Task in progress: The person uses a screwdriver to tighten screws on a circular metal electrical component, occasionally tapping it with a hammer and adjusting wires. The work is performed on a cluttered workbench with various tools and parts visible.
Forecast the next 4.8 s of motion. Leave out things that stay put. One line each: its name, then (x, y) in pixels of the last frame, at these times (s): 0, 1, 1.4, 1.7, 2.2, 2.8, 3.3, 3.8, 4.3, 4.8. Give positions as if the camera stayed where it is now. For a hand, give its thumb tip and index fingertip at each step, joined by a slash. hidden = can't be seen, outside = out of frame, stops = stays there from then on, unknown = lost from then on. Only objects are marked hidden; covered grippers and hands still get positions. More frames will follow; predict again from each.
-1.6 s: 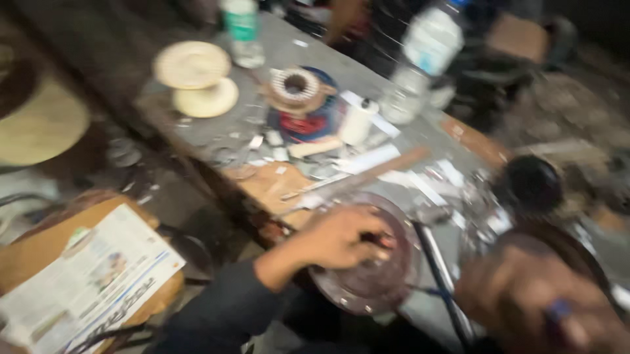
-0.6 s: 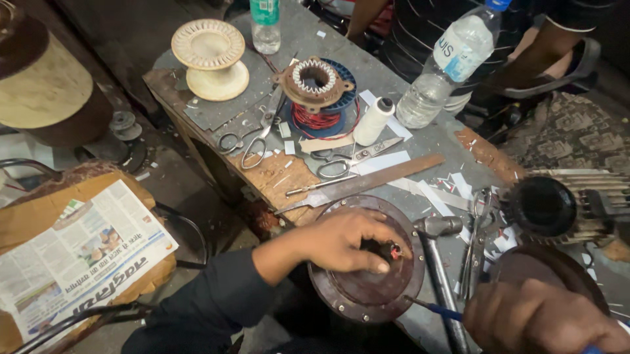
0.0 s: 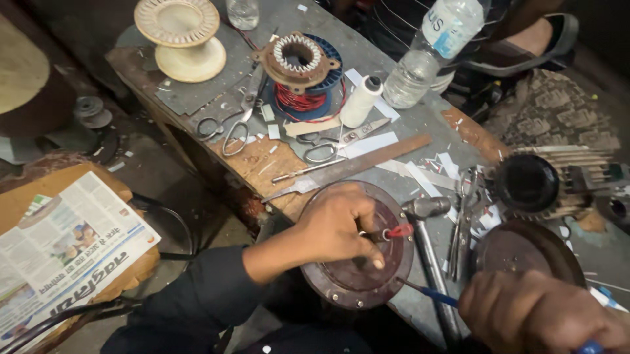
round maroon fan motor: (355, 245) (351, 243) (348, 242) (347, 241) (347, 241) (347, 240) (347, 242) (347, 243) (343, 238) (346, 245)
blue screwdriver: (458, 304) (463, 307) (467, 322) (482, 319) (493, 306) (488, 320) (498, 333) outside outside (546, 352)
left hand: (378, 266)/(366, 230) (388, 264)/(395, 233) (388, 262)/(382, 234) (387, 263)/(389, 226) (387, 263)/(389, 225) (387, 260)/(390, 230) (386, 263)/(396, 237) (382, 253)/(389, 243) (382, 246)/(376, 244) (397, 248)/(387, 237)
right hand: (603, 346)/(564, 347) outside outside outside outside outside outside outside outside outside

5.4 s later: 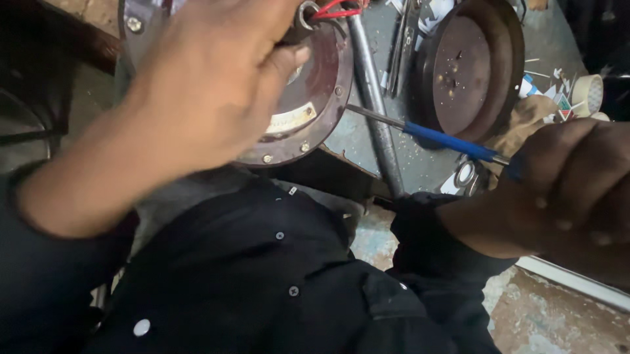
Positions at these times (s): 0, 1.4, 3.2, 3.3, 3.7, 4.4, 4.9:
round maroon fan motor: (246, 64) (250, 83) (227, 101) (227, 104) (231, 98) (227, 101) (242, 103)
blue screwdriver: (472, 149) (486, 143) hidden (519, 139) (537, 153) (521, 152) (528, 152)
left hand: (287, 53)/(295, 7) (300, 75)/(296, 37) (313, 147)/(305, 93) (304, 148)/(320, 101) (307, 142)/(318, 123) (328, 149)/(293, 79) (290, 132)/(341, 82)
right hand: (575, 161)/(551, 177) (602, 108)/(613, 104) unknown

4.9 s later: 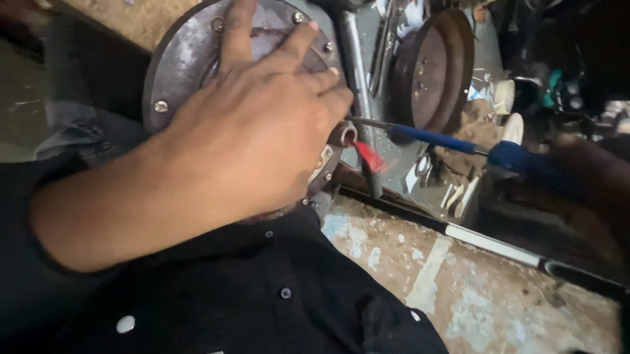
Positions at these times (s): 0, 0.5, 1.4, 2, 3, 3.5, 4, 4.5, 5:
round maroon fan motor: (246, 103) (278, 100) (293, 109) (284, 104) (289, 108) (278, 94) (263, 115) (260, 121) (251, 107)
blue screwdriver: (477, 149) (496, 170) (510, 166) (485, 159) (517, 172) (510, 189) (466, 131) (440, 116) (417, 102)
left hand: (295, 133)/(344, 89) (332, 137)/(336, 99) (350, 145)/(341, 119) (327, 140)/(324, 123) (342, 149)/(327, 142) (334, 148)/(313, 141) (340, 144)/(322, 101) (307, 139)/(299, 106) (224, 173)/(265, 86)
right hand: (541, 130)/(583, 132) (526, 165)/(546, 143) (565, 213)/(560, 173) (545, 196)/(519, 152) (565, 210)/(598, 177) (626, 213)/(550, 200) (493, 170)/(510, 181) (452, 138)/(466, 136) (427, 138)/(441, 124)

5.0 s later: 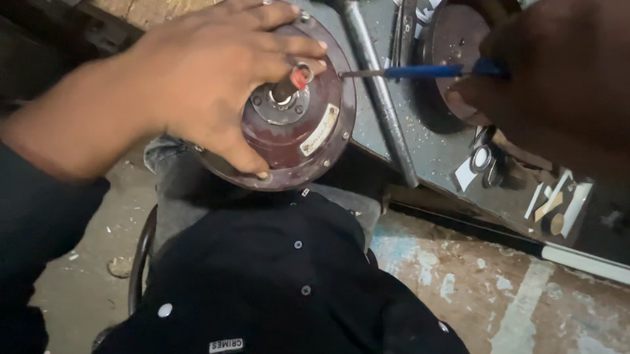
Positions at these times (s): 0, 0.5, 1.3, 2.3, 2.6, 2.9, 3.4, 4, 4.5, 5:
round maroon fan motor: (268, 96) (276, 100) (281, 106) (286, 104) (287, 101) (293, 108) (305, 106) (308, 111) (305, 109) (301, 106)
blue screwdriver: (443, 71) (473, 96) (435, 74) (477, 178) (494, 168) (504, 159) (523, 144) (526, 147) (557, 173) (535, 144)
left hand: (248, 159)/(279, 76) (334, 160)/(289, 44) (326, 131)/(301, 52) (319, 187)/(304, 53) (323, 181)/(321, 47) (334, 179)/(331, 52) (330, 120)/(342, 56) (331, 125)/(345, 63) (340, 122)/(339, 58) (362, 152)/(317, 49)
right hand: (462, 110)/(479, 92) (408, 162)/(434, 155) (409, 115)/(425, 118) (534, 218)/(508, 188) (540, 223)/(552, 207) (598, 212)/(548, 165) (621, 207)/(538, 144) (614, 209)/(541, 135) outside/(612, 166) (435, 203)/(458, 204)

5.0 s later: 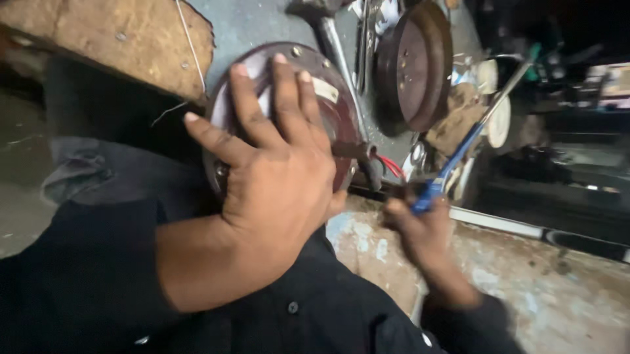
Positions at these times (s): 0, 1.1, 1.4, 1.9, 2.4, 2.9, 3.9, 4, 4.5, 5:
round maroon fan motor: (282, 128) (268, 134) (271, 134) (283, 140) (279, 144) (278, 145) (291, 127) (292, 128) (287, 130) (287, 139)
blue screwdriver: (463, 149) (382, 83) (388, 84) (427, 199) (422, 206) (438, 209) hidden hidden (461, 198) (415, 160)
left hand: (343, 169)/(300, 73) (334, 177)/(312, 122) (281, 224)/(325, 98) (314, 216)/(333, 105) (316, 215)/(333, 105) (319, 206)/(336, 102) (332, 155)/(343, 97) (325, 161)/(339, 112) (319, 181)/(335, 96) (319, 149)/(296, 89)
right hand: (391, 199)/(409, 197) (338, 130)/(359, 114) (346, 130)/(368, 115) (436, 221)/(441, 187) (451, 238)/(443, 211) (470, 250)/(456, 206) (519, 224)/(523, 178) (521, 228)/(526, 178) (490, 233)/(516, 212) (349, 197)/(372, 189)

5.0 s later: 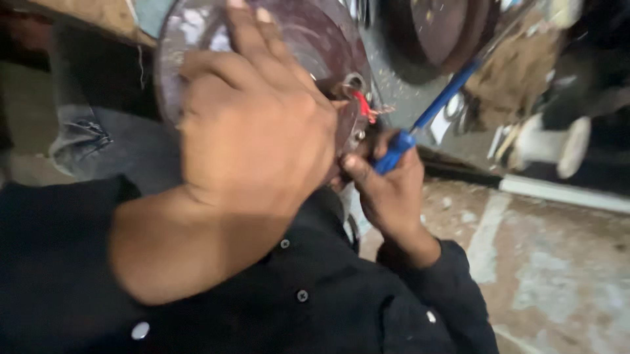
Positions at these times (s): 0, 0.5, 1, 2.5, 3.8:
round maroon fan motor: (264, 84) (267, 91) (262, 86) (290, 77) (334, 105)
blue screwdriver: (438, 103) (458, 70) (489, 206) (532, 184) (432, 69)
left hand: (304, 94)/(255, 8) (321, 124)/(332, 32) (341, 125)/(323, 16) (345, 83)/(352, 24) outside/(318, 37)
right hand: (353, 157)/(383, 148) (445, 123)/(437, 131) (517, 240)/(530, 213) (600, 219)/(549, 170) (321, 171)/(455, 93)

